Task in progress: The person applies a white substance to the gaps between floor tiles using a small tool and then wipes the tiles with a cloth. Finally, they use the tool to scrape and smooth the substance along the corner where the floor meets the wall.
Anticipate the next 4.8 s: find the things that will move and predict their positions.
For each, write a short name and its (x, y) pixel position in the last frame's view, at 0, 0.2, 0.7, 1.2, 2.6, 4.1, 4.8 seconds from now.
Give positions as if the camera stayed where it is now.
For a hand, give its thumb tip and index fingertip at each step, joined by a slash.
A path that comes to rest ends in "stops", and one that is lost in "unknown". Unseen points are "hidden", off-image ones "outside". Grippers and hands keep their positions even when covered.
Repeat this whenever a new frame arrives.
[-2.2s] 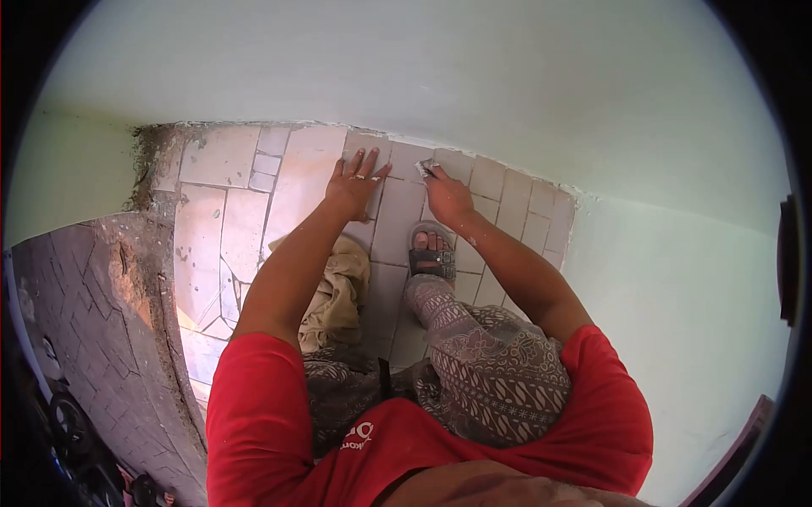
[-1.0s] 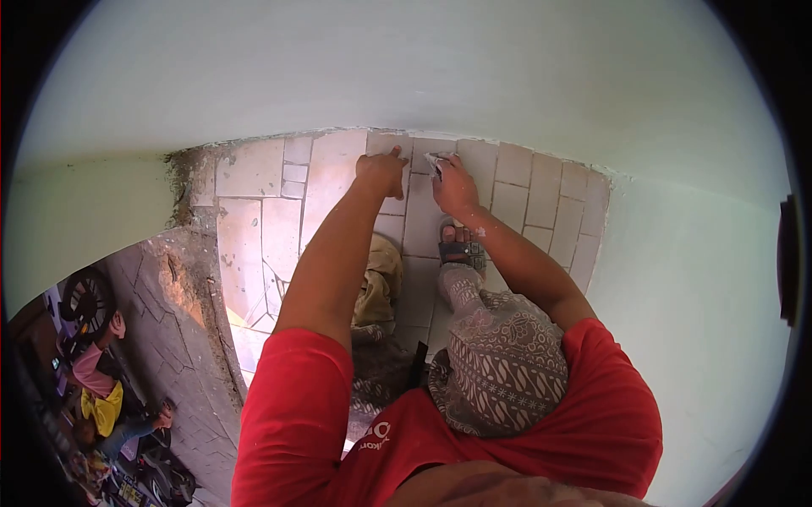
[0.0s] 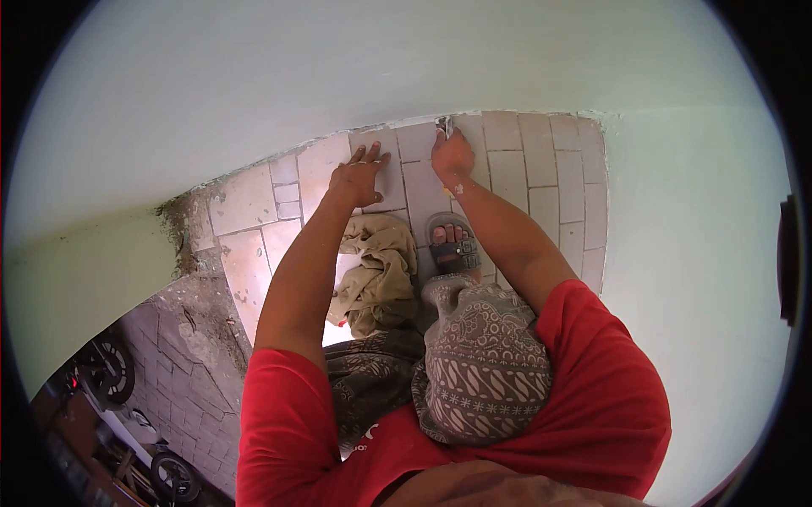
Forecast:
putty knife with wooden handle: (447, 132) (439, 131) (466, 152) (507, 137) (484, 135) (479, 135) (474, 143)
left hand: (375, 201)/(388, 155) (377, 202)/(388, 156) (379, 191)/(384, 149) (404, 209)/(410, 142) unknown
right hand: (437, 132)/(450, 136) (431, 133)/(443, 134) (452, 141)/(463, 134) (490, 131)/(501, 127) (479, 124)/(486, 127) (477, 127)/(486, 127) (470, 138)/(485, 126)

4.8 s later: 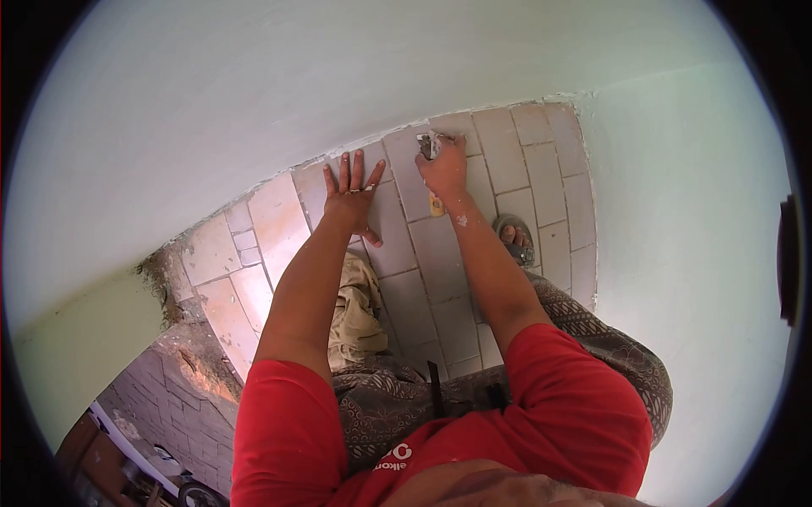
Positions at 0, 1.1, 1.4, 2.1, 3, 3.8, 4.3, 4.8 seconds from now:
putty knife with wooden handle: (430, 155) (439, 145) (442, 138) (435, 137) (425, 137) (428, 137) (421, 138) (442, 133)
right hand: (424, 149)/(441, 133) (424, 142)/(432, 136) (433, 126)/(442, 132) (423, 130)/(431, 132) (413, 133)/(423, 135) (420, 129)/(431, 131) (417, 132)/(428, 134) (431, 127)/(441, 133)

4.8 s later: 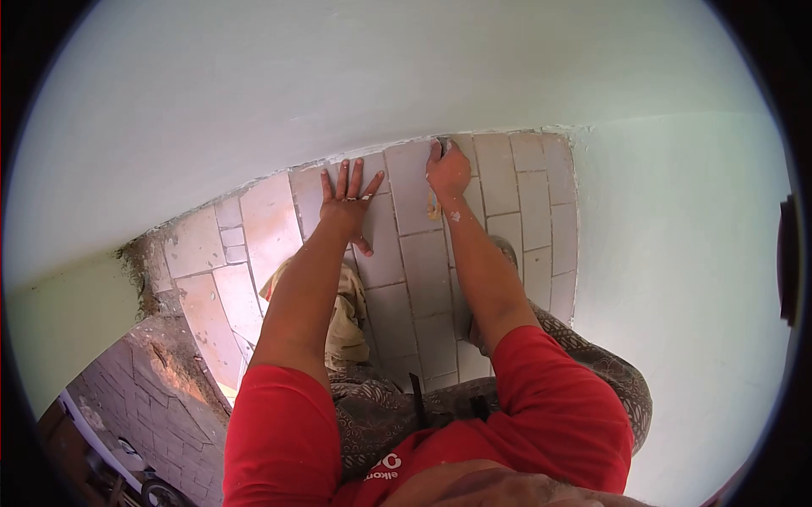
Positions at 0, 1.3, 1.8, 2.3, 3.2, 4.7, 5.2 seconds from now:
putty knife with wooden handle: (443, 152) (428, 152) (430, 155) (427, 157) (445, 176) (539, 263) (495, 189)
right hand: (433, 145)/(441, 152) (421, 146)/(432, 151) (424, 146)/(433, 153) (423, 146)/(432, 154) (441, 158)/(453, 161) (529, 256)/(515, 234) (484, 187)/(497, 168)

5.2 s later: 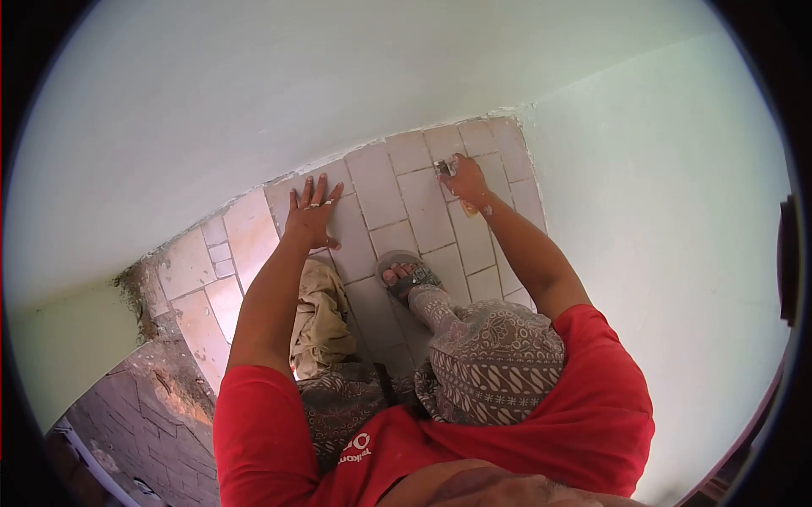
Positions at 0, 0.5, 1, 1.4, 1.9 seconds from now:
putty knife with wooden handle: (452, 176) (457, 137) (458, 128) (455, 140) (453, 137)
right hand: (440, 176)/(451, 157) (457, 143)/(457, 138) (459, 136)/(457, 136) (452, 141)/(456, 133) (444, 136)/(454, 139)

